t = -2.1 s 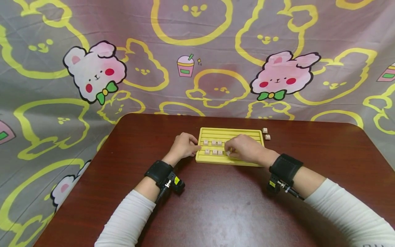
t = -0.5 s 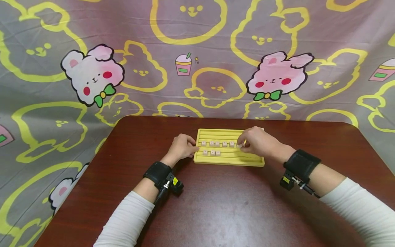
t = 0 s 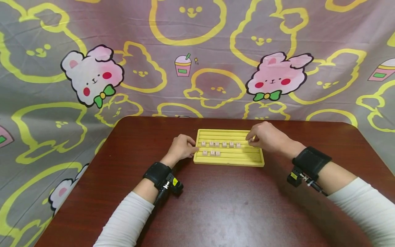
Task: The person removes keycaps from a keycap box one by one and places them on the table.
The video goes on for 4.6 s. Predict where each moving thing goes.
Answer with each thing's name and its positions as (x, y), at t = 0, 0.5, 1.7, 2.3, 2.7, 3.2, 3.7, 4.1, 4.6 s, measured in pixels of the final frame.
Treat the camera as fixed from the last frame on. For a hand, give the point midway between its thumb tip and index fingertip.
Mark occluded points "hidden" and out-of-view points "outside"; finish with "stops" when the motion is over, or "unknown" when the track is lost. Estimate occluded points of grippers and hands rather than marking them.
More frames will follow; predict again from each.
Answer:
pale pink keycap: (251, 140) (259, 136) (264, 137) (265, 139) (265, 140) stops
right hand: (237, 142) (246, 137) (252, 138) (252, 140) (252, 141) stops

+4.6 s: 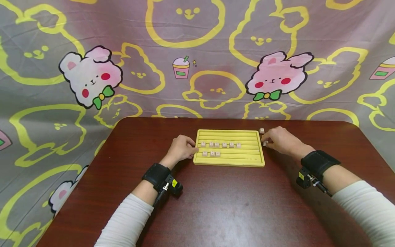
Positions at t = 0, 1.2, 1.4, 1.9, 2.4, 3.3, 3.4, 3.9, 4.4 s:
right hand: (251, 143) (261, 138) (264, 139) (257, 143) (232, 153) (213, 153) (212, 153) stops

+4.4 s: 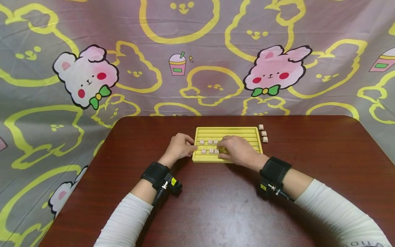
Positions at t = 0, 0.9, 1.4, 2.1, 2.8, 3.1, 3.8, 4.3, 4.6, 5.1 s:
pale pink keycap: (217, 152) (217, 151) (217, 151) (219, 151) (221, 150) (222, 149) (228, 146) (232, 144) (235, 142) (239, 141)

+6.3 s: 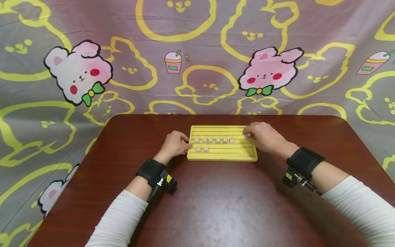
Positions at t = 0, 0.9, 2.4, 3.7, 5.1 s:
pale pink keycap: (247, 136) (254, 137) (260, 142) (260, 144) hidden
right hand: (235, 137) (242, 137) (247, 142) (248, 144) (240, 143)

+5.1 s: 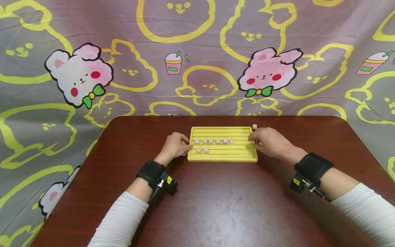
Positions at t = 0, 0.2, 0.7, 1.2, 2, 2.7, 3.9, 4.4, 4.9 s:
pale pink keycap: (207, 151) (207, 151) (207, 151) (207, 151) (207, 151) (204, 151) (213, 149) (219, 148) (222, 148)
right hand: (240, 143) (235, 145) (217, 151) (207, 154) (201, 152) (195, 151) (203, 148) (208, 148) (211, 147)

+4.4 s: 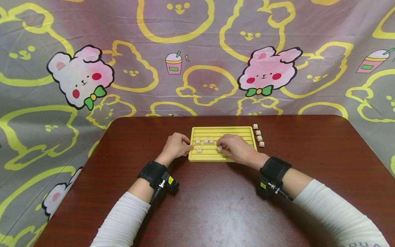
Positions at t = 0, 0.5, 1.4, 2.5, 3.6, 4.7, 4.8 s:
pale pink keycap: (220, 148) (223, 147) (231, 147) (242, 143) (252, 140) (261, 140) (261, 140)
right hand: (209, 148) (211, 147) (219, 147) (231, 145) (241, 141) (249, 141) (249, 141)

